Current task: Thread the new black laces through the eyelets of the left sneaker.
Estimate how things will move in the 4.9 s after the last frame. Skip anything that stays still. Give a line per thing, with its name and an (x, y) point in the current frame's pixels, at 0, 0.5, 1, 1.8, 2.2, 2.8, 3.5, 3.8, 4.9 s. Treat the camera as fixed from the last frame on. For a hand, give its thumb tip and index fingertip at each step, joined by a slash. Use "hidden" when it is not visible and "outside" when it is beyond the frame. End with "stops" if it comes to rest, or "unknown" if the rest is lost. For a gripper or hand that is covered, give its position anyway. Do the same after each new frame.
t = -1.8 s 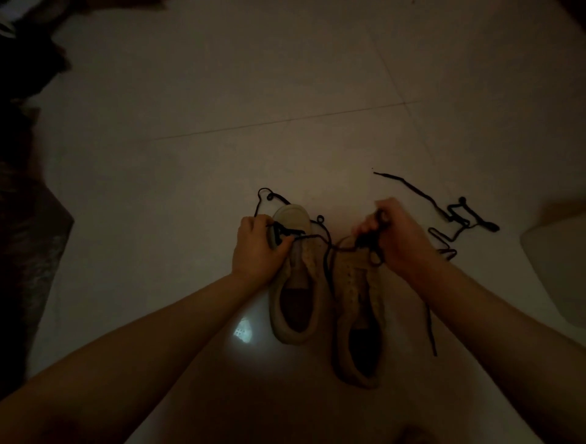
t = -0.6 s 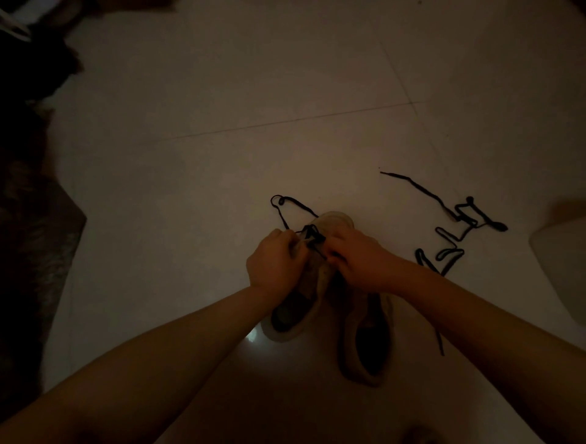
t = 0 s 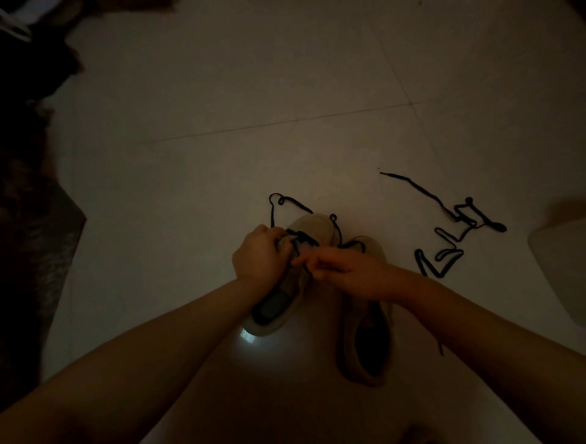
black shoelace: (302, 240) (313, 245) (300, 238) (320, 241) (302, 238) (329, 229) (313, 244) (303, 225) (299, 233)
left hand: (286, 232)/(286, 231) (315, 235)/(309, 234) (301, 209)/(300, 211) (316, 231)/(313, 241) (255, 199)/(261, 206) (326, 225)/(305, 219) (326, 284)/(318, 295) (325, 238)/(327, 224) (303, 252)/(299, 250)
right hand: (311, 272)/(307, 278) (291, 285)/(287, 287) (287, 292)/(289, 298) (350, 168)/(337, 162) (360, 208)/(372, 222) (349, 149)/(344, 175) (403, 162)/(400, 159) (319, 218)/(313, 214) (319, 239)/(311, 236)

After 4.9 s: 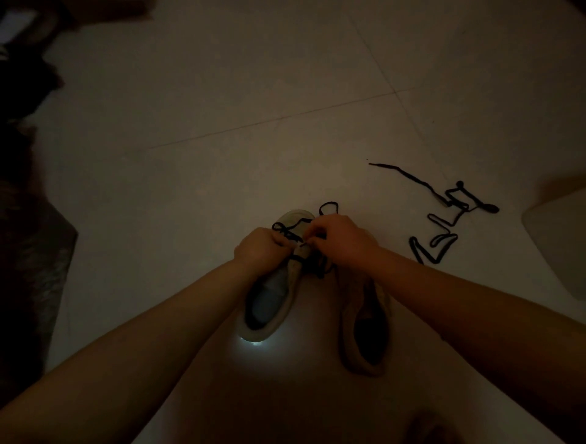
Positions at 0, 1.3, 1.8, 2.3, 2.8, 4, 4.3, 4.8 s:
black shoelace: (291, 231) (289, 234) (288, 235) (289, 234) (298, 234) (296, 240) (291, 238) (291, 243)
left hand: (296, 249)/(293, 247) (216, 226)/(219, 225) (285, 253)/(278, 243) (196, 219)/(191, 224) (294, 243)/(298, 234) (285, 235)/(283, 230) (268, 225)/(272, 228) (272, 238)/(267, 243)
right hand: (311, 235)/(303, 232) (291, 241)/(312, 232) (295, 242)/(313, 237) (293, 243)/(314, 235) (295, 243)/(316, 232) (294, 247)/(315, 233) (293, 243)/(321, 224) (300, 262)/(310, 263)

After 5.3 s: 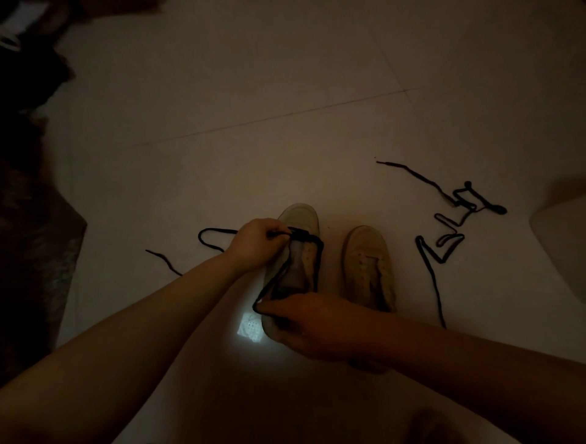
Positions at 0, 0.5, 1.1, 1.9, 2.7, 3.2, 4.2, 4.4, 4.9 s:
black shoelace: (297, 238) (293, 237) (292, 237) (294, 238) (286, 237) (288, 238) (275, 232) (293, 201) (300, 230)
left hand: (285, 232)/(290, 232) (275, 228)/(276, 233) (280, 240)/(280, 252) (283, 239)/(284, 241) (268, 217)/(257, 238) (275, 238)/(274, 239) (254, 211)/(249, 222) (307, 217)/(293, 215) (302, 241)/(295, 244)
right hand: (269, 330)/(249, 302) (281, 327)/(291, 320) (313, 238)/(303, 232) (296, 197)/(294, 204) (298, 259)/(309, 263) (321, 301)/(321, 283) (342, 172)/(339, 190) (335, 155)/(323, 159) (369, 148)/(363, 149)

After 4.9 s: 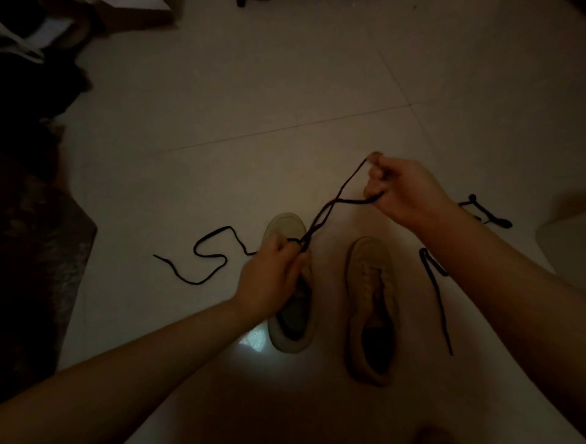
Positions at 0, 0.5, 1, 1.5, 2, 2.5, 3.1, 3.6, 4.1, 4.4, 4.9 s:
beige sneaker: (292, 286) (292, 286) (291, 282) (292, 282) (293, 283) (290, 269) (299, 275) stops
black shoelace: (304, 240) (294, 244) (289, 243) (288, 243) (287, 244) (275, 236) (295, 240) (303, 242) stops
left hand: (306, 251)/(299, 254) (315, 241)/(316, 231) (290, 263)/(293, 261) (295, 260)/(297, 253) (297, 258)/(299, 256) (275, 248)/(275, 252) (275, 244)/(294, 250) (260, 270)/(241, 277) (308, 244)/(307, 247) (244, 275)/(232, 278) (312, 252)/(306, 245)
right hand: (373, 161)/(367, 162) (297, 227)/(295, 224) (322, 244)/(321, 249) (318, 246)/(316, 253) (308, 248)/(309, 253) (315, 262)/(317, 250) (313, 259)/(318, 233) (319, 264)/(331, 249) (320, 260)/(328, 238) (323, 260)/(334, 230) (316, 260)/(323, 240)

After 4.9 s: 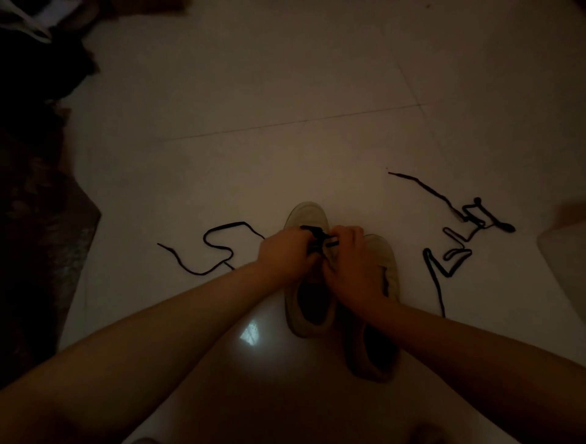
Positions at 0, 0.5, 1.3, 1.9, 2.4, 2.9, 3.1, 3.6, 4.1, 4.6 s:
black shoelace: (314, 236) (309, 236) (307, 238) (305, 239) (285, 241) (280, 241) (295, 235) stops
left hand: (318, 247)/(312, 240) (268, 255)/(262, 258) (290, 266)/(276, 282) (275, 248)/(268, 244) (210, 227)/(202, 236) (280, 172)/(294, 197) (283, 200)/(293, 211) (285, 242)/(289, 239) (291, 241)/(289, 235) (289, 246)/(279, 253)
right hand: (321, 256)/(329, 236) (333, 252)/(343, 261) (330, 254)/(339, 260) (323, 255)/(330, 259) (299, 249)/(299, 247) (269, 201)/(262, 214) (287, 178)/(281, 179) (298, 162)/(295, 162) (309, 241)/(305, 240) (306, 247)/(301, 240)

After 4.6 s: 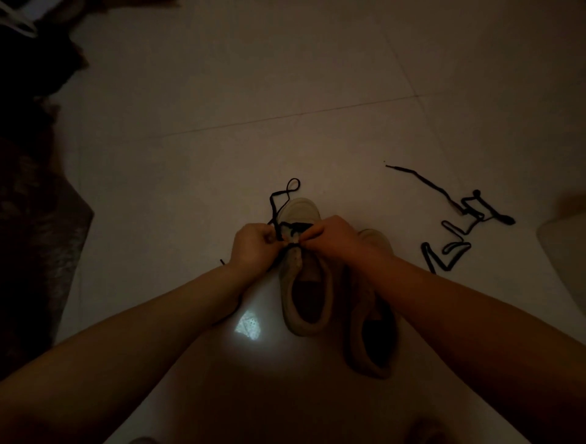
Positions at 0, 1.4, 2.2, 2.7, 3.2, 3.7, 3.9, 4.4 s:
black shoelace: (293, 230) (294, 235) (296, 235) (302, 239) stops
left hand: (285, 243)/(275, 249) (285, 236)/(275, 243) (287, 237)/(280, 238) (288, 238)/(281, 239) (289, 238)/(281, 239) (293, 238)/(281, 241) (288, 238)/(282, 238) (301, 275)/(293, 279)
right hand: (303, 243)/(297, 237) (351, 246)/(352, 246) (321, 250)/(327, 244) (353, 194)/(366, 206) (311, 243)/(322, 253) (324, 241)/(339, 254) (334, 243)/(341, 256) (318, 235)/(320, 218)

